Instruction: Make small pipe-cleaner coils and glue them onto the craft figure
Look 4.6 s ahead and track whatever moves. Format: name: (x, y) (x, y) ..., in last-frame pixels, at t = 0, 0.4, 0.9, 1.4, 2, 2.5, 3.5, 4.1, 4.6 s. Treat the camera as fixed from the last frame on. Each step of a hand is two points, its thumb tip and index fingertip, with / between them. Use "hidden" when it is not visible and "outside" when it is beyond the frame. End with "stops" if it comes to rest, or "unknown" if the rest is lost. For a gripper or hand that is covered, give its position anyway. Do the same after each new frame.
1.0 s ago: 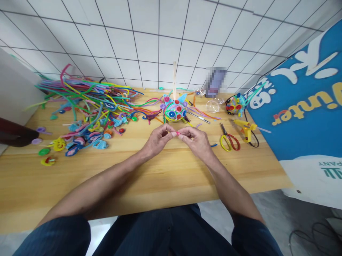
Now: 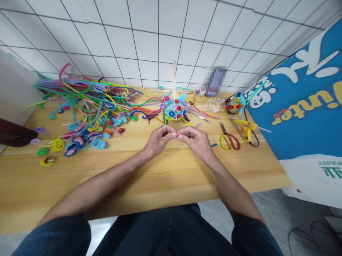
right hand: (178, 135)/(177, 135) (177, 135)/(175, 136) (179, 135)/(180, 138) (178, 133)/(176, 132) (180, 132)/(180, 132) (178, 134)/(177, 130) (181, 130)/(180, 126) (210, 128)/(209, 128) (244, 132)/(248, 131)

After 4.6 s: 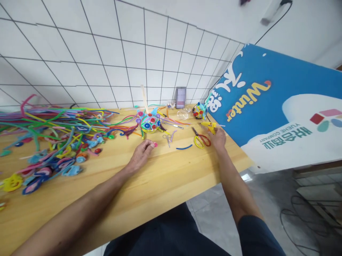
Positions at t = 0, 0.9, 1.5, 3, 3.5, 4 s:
yellow hot glue gun: (211, 127) (180, 130) (178, 134) (180, 134) stops
right hand: (210, 131)/(213, 129) (180, 135)/(182, 133) (180, 139)/(179, 135) (181, 139)/(182, 138) stops

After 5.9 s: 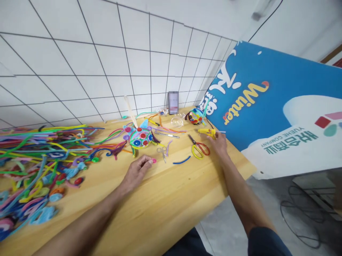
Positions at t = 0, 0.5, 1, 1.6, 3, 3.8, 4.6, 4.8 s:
small pink pipe-cleaner coil: (154, 161) (154, 161) (154, 162) (155, 161) (161, 153) (172, 171) (165, 158) (165, 158)
left hand: (152, 161)/(152, 164) (153, 161)/(152, 165) (153, 161)/(152, 165) (155, 160)/(153, 166) (160, 155)/(161, 158) (165, 172)/(171, 170) (163, 159)/(164, 160) (164, 160)/(166, 161)
right hand: (208, 135)/(212, 135) (181, 153)/(184, 155) (176, 130)/(176, 125) (176, 125)/(180, 119) (162, 154)/(164, 149) (170, 159)/(170, 154) (166, 159)/(167, 161) (166, 159)/(167, 161)

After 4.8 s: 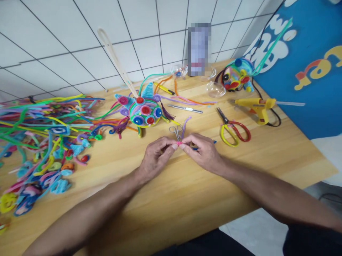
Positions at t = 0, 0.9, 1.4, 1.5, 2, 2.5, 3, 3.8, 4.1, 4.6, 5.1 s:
short lilac pipe-cleaner piece: (185, 125) (185, 125) (186, 134) (187, 133) (187, 131) (182, 138) stops
left hand: (177, 146)/(179, 148) (174, 140)/(172, 144) (174, 139)/(172, 143) (174, 140)/(173, 143) (176, 142)/(177, 144) (179, 145)/(181, 147) stops
right hand: (180, 144)/(182, 148) (190, 133)/(184, 134) (187, 130)/(183, 132) (188, 131)/(183, 133) (190, 130)/(187, 132) (187, 137)/(181, 138) stops

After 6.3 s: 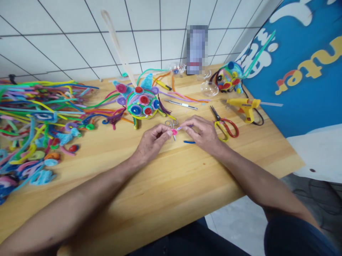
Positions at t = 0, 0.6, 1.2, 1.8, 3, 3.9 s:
short lilac pipe-cleaner piece: (179, 129) (192, 119) (197, 116) stops
left hand: (173, 132)/(171, 136) (170, 129)/(170, 133) (172, 133)/(174, 136) (175, 135)/(175, 139) stops
right hand: (184, 128)/(180, 129) (196, 118)/(192, 118) (177, 134)/(177, 137) (179, 136)/(182, 140) stops

